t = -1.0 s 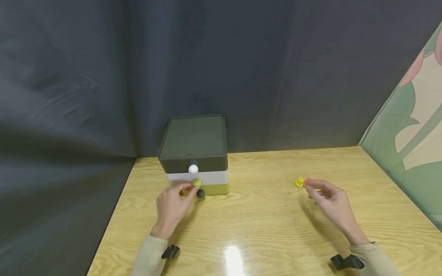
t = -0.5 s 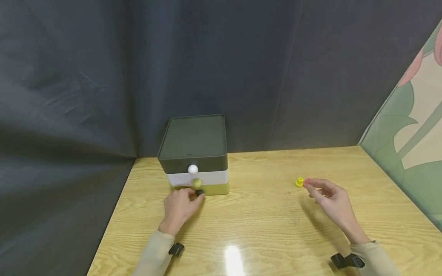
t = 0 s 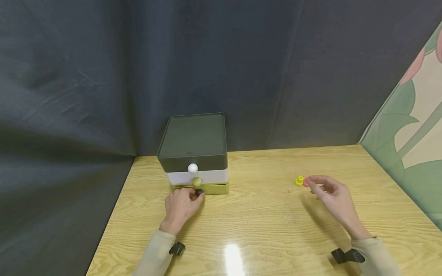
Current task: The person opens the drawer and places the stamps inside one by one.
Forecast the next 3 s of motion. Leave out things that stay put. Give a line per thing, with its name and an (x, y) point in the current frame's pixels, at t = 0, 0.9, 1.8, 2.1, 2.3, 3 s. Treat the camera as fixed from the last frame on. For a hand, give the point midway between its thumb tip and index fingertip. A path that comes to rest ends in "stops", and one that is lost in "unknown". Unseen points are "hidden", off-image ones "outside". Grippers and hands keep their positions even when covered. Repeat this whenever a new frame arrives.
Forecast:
olive green drawer with dark knob: (200, 189) (198, 199) (199, 205) stops
left hand: (204, 198) (202, 215) (204, 224) (189, 209) (174, 198) unknown

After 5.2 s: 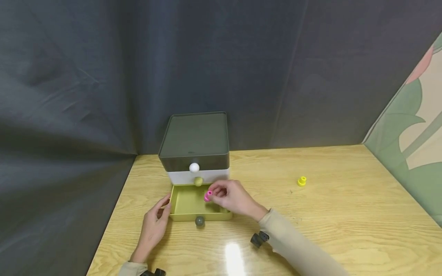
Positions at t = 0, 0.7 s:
pink stamp: (208, 196) (198, 200)
right hand: (214, 197) (202, 200)

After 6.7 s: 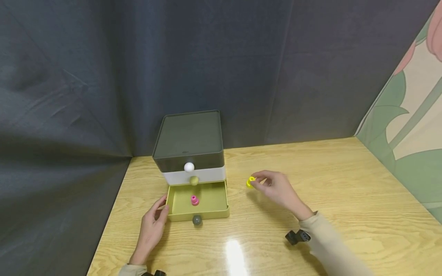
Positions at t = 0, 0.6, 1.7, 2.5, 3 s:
yellow stamp: (251, 182) (231, 186) (204, 199) stops
right hand: (257, 181) (236, 187) (209, 201) (208, 202) (208, 198)

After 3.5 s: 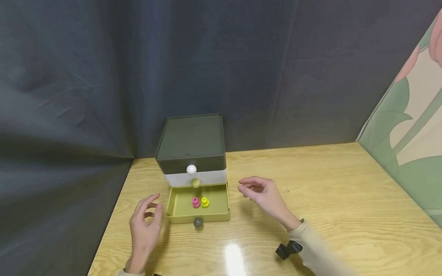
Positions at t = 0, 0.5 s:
left hand: (166, 200) (199, 220)
right hand: (244, 187) (281, 185)

